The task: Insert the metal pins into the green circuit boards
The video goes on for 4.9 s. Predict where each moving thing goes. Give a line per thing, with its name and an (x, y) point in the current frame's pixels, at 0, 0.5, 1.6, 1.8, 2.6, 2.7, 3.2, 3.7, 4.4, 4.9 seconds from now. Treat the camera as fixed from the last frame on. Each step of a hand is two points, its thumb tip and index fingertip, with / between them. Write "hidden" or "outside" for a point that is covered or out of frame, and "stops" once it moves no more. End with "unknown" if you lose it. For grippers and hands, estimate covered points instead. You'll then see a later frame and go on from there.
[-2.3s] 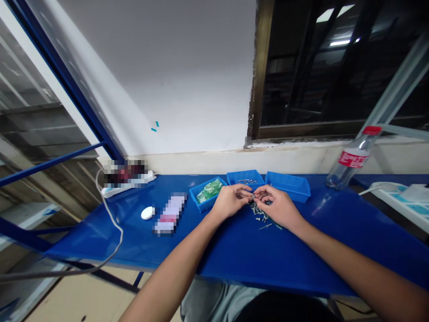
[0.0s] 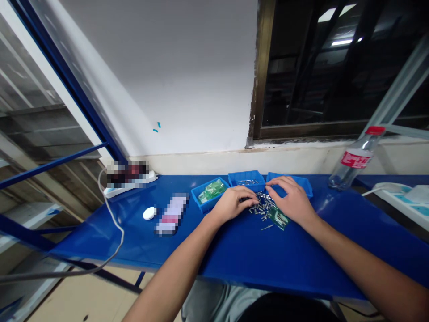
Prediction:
left hand: (258, 204)/(260, 204) (255, 201)/(259, 190) (257, 197)/(261, 196) (256, 198)/(259, 195) (258, 196)/(259, 194) (259, 196)/(260, 198) (256, 199)/(258, 196) (257, 197)/(256, 188) (264, 218)/(267, 208) (255, 208)/(260, 207)
right hand: (269, 188)/(266, 187) (260, 197)/(257, 194) (260, 198)/(256, 197) (261, 197)/(257, 196) (263, 197)/(259, 193) (262, 197)/(259, 195) (259, 196)/(259, 194) (261, 197)/(258, 191) (270, 190)/(270, 187) (270, 190)/(269, 187)

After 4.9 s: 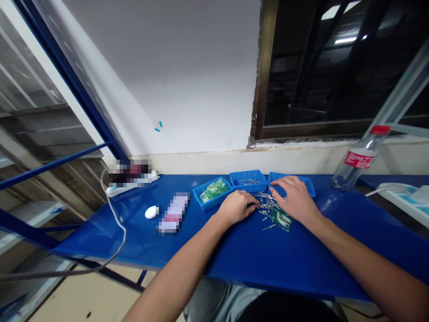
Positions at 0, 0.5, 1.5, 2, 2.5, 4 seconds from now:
small metal pin: (257, 205) (254, 200) (262, 195) (260, 196) (259, 195) hidden
left hand: (257, 208)/(262, 206) (254, 204)/(256, 201) (263, 197)/(263, 187) (261, 200)/(258, 182) (262, 195)/(257, 182) (250, 188)/(253, 179)
right hand: (272, 189)/(271, 187) (268, 193)/(264, 190) (264, 197)/(261, 195) (262, 196)/(261, 196) (261, 198)/(258, 201) (251, 213)/(241, 212)

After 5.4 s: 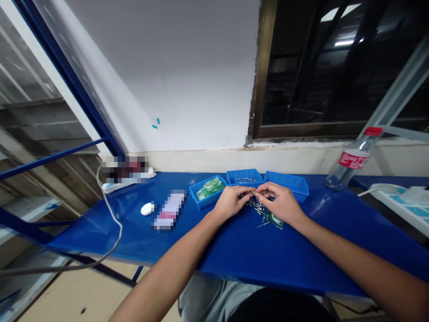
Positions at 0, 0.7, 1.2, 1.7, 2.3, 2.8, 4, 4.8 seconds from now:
small metal pin: hidden hidden hidden hidden hidden hidden (258, 202) (259, 192)
left hand: (253, 197)/(257, 192) (254, 196)/(256, 194) (251, 199)/(255, 190) (255, 196)/(256, 197) (251, 195)/(254, 188) (252, 194)/(252, 184) (260, 203)/(261, 203) (259, 194)/(258, 193)
right hand: (257, 195)/(256, 195) (258, 195)/(254, 195) (256, 197)/(254, 193) (258, 195)/(253, 195) (256, 194)/(255, 189) (263, 189)/(258, 185) (265, 187)/(261, 185) (261, 194)/(256, 191)

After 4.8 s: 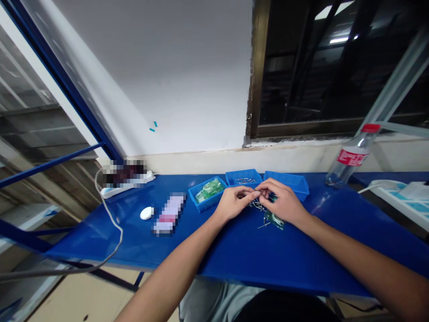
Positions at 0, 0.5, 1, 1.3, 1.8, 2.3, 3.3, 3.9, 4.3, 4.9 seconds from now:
left hand: (259, 195)/(258, 194) (255, 196)/(256, 195) (252, 197)/(255, 194) (253, 195)/(251, 189) (256, 196)/(258, 196) (253, 198)/(254, 192) (254, 196)/(254, 193) (253, 195)/(253, 192) (254, 196)/(254, 193) (255, 210)/(258, 206)
right hand: (261, 195)/(256, 192) (257, 193)/(255, 190) (255, 194)/(256, 191) (255, 196)/(255, 192) (258, 196)/(255, 196) (256, 196)/(256, 193) (259, 194)/(255, 194) (257, 195)/(256, 192) (258, 195)/(255, 190) (267, 187)/(266, 185)

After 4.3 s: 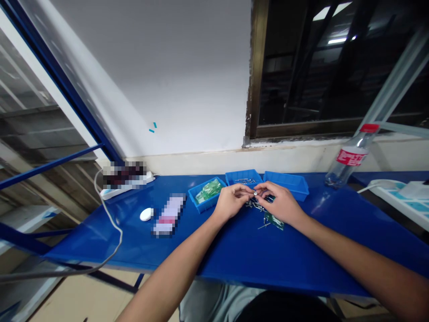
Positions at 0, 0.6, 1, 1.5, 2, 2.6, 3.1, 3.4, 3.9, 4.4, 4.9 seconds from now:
small metal pin: hidden hidden hidden (251, 204) (253, 195) stops
left hand: (254, 196)/(254, 193) (255, 211)/(258, 206) (250, 206)/(257, 207) (249, 206)/(254, 206) (252, 199)/(253, 192) (249, 199)/(255, 189) (252, 198)/(256, 189) (252, 198)/(255, 188) (257, 197)/(256, 196) (252, 201)/(254, 199) (253, 197)/(252, 193)
right hand: (258, 196)/(255, 191) (267, 188)/(266, 186) (264, 188)/(264, 186) (262, 189)/(261, 188) (256, 196)/(254, 192) (253, 198)/(254, 194) (256, 194)/(254, 194) (257, 196)/(256, 196) (257, 196)/(255, 196) stops

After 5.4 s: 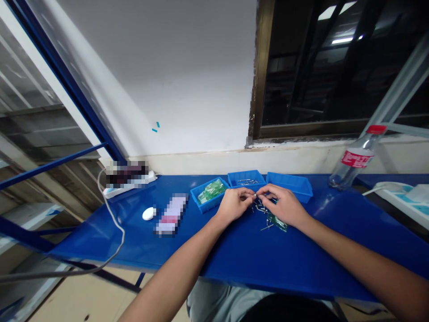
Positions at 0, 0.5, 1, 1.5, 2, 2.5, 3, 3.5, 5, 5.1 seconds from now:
small metal pin: (256, 195) (257, 195) (255, 195) (257, 195) (275, 183) hidden hidden hidden hidden hidden
left hand: (256, 199)/(258, 197) (256, 198)/(257, 192) (254, 199)/(258, 197) (256, 199)/(258, 189) (259, 210)/(262, 198) (254, 208)/(259, 205) (253, 208)/(258, 203) (253, 204)/(259, 200) stops
right hand: (261, 196)/(257, 196) (260, 198)/(256, 194) (260, 197)/(257, 197) (260, 198)/(257, 194) (277, 184)/(273, 183) (273, 185)/(271, 185) (269, 187)/(268, 188) (264, 193)/(261, 193) (259, 197)/(258, 194) (259, 198)/(258, 194)

